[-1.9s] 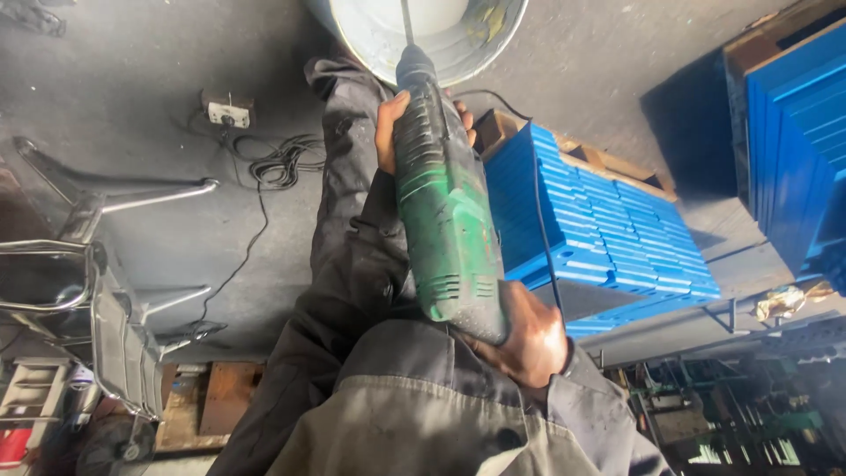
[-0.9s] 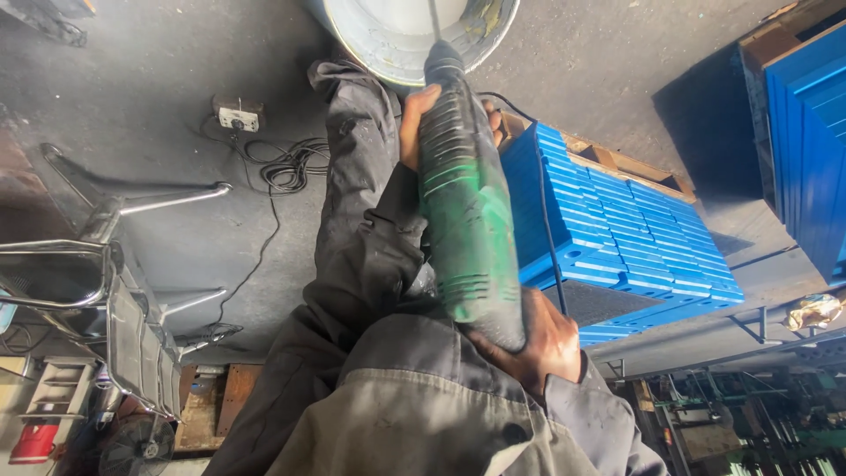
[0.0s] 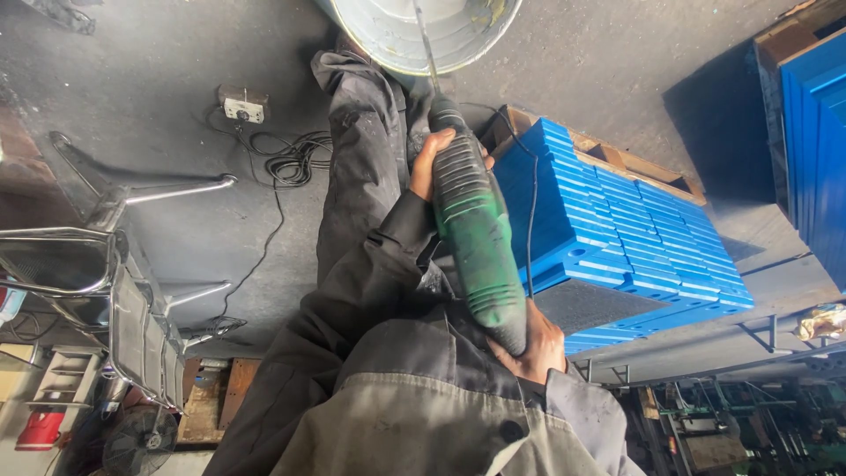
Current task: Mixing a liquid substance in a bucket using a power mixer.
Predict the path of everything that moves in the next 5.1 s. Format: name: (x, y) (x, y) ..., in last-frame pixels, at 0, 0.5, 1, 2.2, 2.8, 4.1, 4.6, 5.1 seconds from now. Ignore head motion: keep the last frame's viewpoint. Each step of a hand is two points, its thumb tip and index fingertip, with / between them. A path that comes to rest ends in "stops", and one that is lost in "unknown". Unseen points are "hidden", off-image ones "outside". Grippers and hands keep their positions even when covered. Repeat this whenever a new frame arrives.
green and black power mixer drill: (473, 218) (457, 217) (467, 197) (457, 194) (495, 180) (485, 180) (472, 170) (465, 164)
left hand: (448, 129)/(481, 154) (414, 119)/(464, 140) (426, 87)/(470, 105) (417, 96)/(458, 121) (460, 82)/(481, 101) (459, 74)/(492, 99) (437, 61)/(480, 84) (428, 52)/(478, 74)
right hand: (493, 341)/(515, 298) (486, 346)/(502, 301) (496, 329)/(517, 285) (487, 318)/(504, 280) (521, 304)/(543, 273) (502, 312)/(542, 272) (495, 306)/(525, 262) (476, 293)/(501, 259)

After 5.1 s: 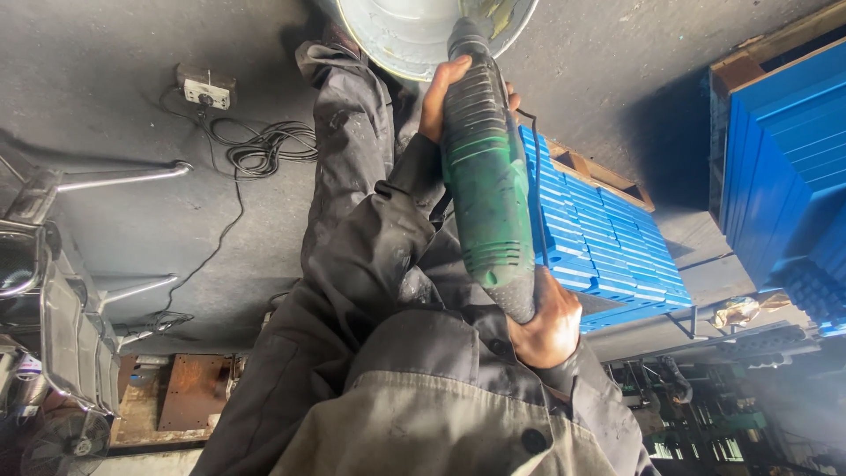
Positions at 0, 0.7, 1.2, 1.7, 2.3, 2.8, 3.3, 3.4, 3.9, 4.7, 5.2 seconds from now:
green and black power mixer drill: (486, 172) (462, 182) (464, 190) (472, 203) (482, 213) (482, 214) (477, 212) (477, 213) (475, 214) (489, 211) (501, 204)
left hand: (455, 55)/(500, 81) (421, 73)/(470, 92) (430, 82)/(476, 108) (437, 101)/(467, 107) (454, 114)/(495, 142) (459, 118)/(494, 147) (462, 116)/(497, 145) (458, 116)/(493, 143) (458, 117)/(495, 144) (476, 109)/(500, 136) (485, 102)/(509, 125)
right hand: (494, 301)/(520, 267) (495, 304)/(505, 268) (494, 316)/(511, 275) (485, 322)/(511, 275) (490, 330)/(513, 288) (486, 323)/(505, 286) (488, 317)/(496, 289) (488, 319)/(499, 285) (478, 324)/(496, 285) (493, 323)/(510, 279) (497, 309)/(520, 275)

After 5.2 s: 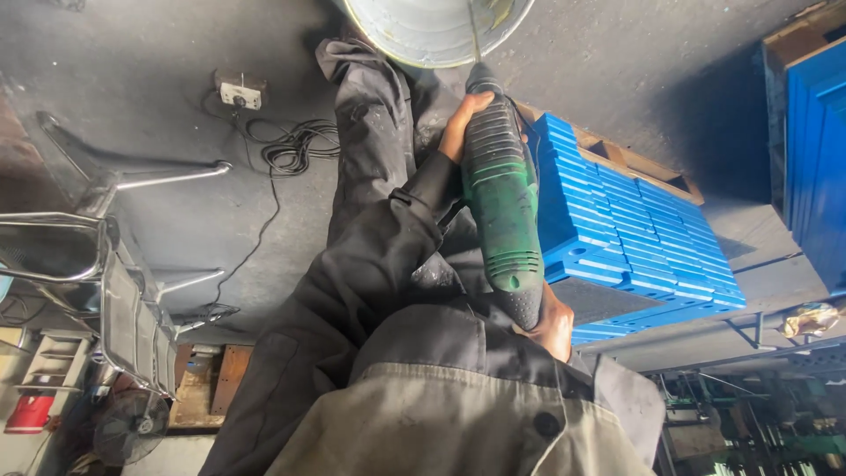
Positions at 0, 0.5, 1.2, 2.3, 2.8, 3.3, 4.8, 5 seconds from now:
green and black power mixer drill: (502, 194) (497, 178) (483, 165) (460, 151) (450, 155) (446, 165) (450, 187) (453, 192)
left hand: (484, 92)/(510, 115) (479, 70)/(501, 92) (462, 56)/(490, 83) (422, 29)/(465, 48) (399, 41)/(454, 57) (398, 53)/(455, 66) (412, 85)/(469, 110) (417, 85)/(471, 110)
right hand: (499, 300)/(524, 266) (497, 296)/(525, 262) (501, 286)/(508, 253) (485, 284)/(494, 239) (488, 282)/(488, 243) (477, 290)/(480, 250) (499, 312)/(504, 257) (504, 313)/(501, 264)

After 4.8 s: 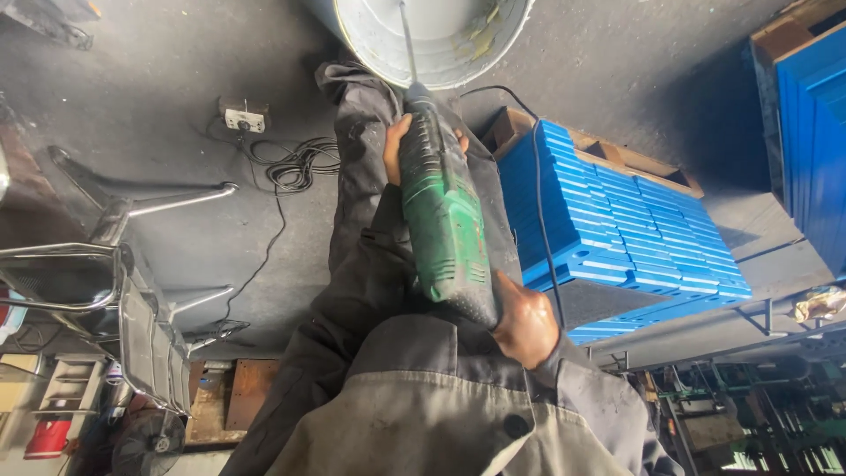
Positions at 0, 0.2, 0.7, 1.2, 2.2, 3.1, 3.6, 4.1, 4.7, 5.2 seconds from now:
green and black power mixer drill: (443, 206) (446, 210) (458, 213) (462, 216) (505, 204) (507, 209) (488, 193) (448, 189) (437, 194) (445, 205)
left hand: (403, 114)/(457, 133) (408, 113)/(459, 133) (442, 121)/(475, 149) (429, 123)/(459, 132) (476, 91)/(513, 118) (482, 97)/(518, 125) (461, 72)/(501, 105) (410, 75)/(452, 91) (398, 90)/(434, 104) (415, 105)/(447, 120)
right hand: (494, 321)/(496, 270) (500, 322)/(495, 276) (485, 337)/(499, 283) (485, 344)/(507, 284) (505, 343)/(540, 284) (528, 341)/(544, 304) (489, 342)/(524, 279) (454, 341)/(481, 270) (444, 322)/(474, 267) (444, 321)/(474, 263)

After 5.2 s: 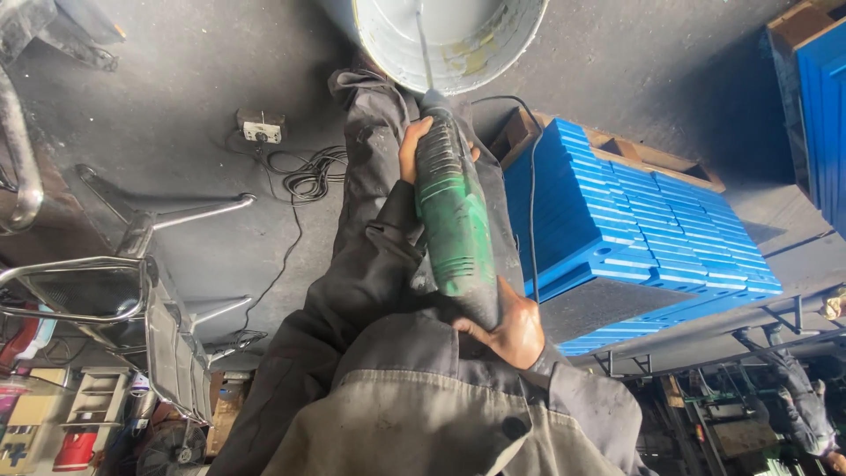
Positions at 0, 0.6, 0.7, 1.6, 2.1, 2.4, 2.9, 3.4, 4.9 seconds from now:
green and black power mixer drill: (453, 210) (470, 214) (474, 212) (489, 190) (491, 179) (486, 173) (446, 173) (436, 193) (494, 169)
left hand: (422, 114)/(454, 127) (452, 118)/(480, 146) (454, 115)/(482, 139) (467, 85)/(498, 111) (465, 69)/(498, 93) (455, 54)/(490, 78) (403, 62)/(450, 72) (392, 94)/(448, 113) (466, 61)/(500, 85)
right hand: (454, 325)/(483, 267) (460, 324)/(490, 282) (463, 322)/(491, 278) (476, 317)/(510, 267) (478, 313)/(509, 259) (476, 311)/(510, 258) (452, 316)/(485, 256) (446, 319)/(479, 262) (478, 294)/(515, 247)

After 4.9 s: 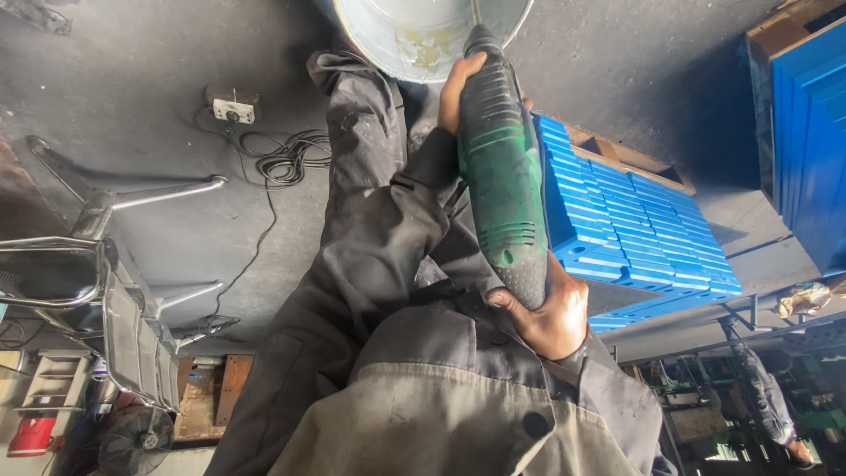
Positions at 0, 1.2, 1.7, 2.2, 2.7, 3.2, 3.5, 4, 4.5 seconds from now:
green and black power mixer drill: (502, 168) (483, 168) (502, 169) (479, 161) (464, 161) (457, 163) (478, 161) (476, 164) (487, 157)
left hand: (478, 55)/(510, 83) (445, 59)/(482, 83) (470, 45)/(496, 73) (435, 46)/(475, 67) (424, 44)/(463, 62) (419, 57)/(460, 73) (440, 51)/(475, 62) (437, 56)/(477, 70) (450, 44)/(486, 60)
right hand: (485, 294)/(520, 247) (481, 300)/(510, 239) (492, 295)/(526, 244) (473, 294)/(508, 240) (450, 298)/(490, 235) (461, 302)/(497, 250) (477, 294)/(514, 245) (473, 301)/(510, 243) (486, 301)/(522, 253)

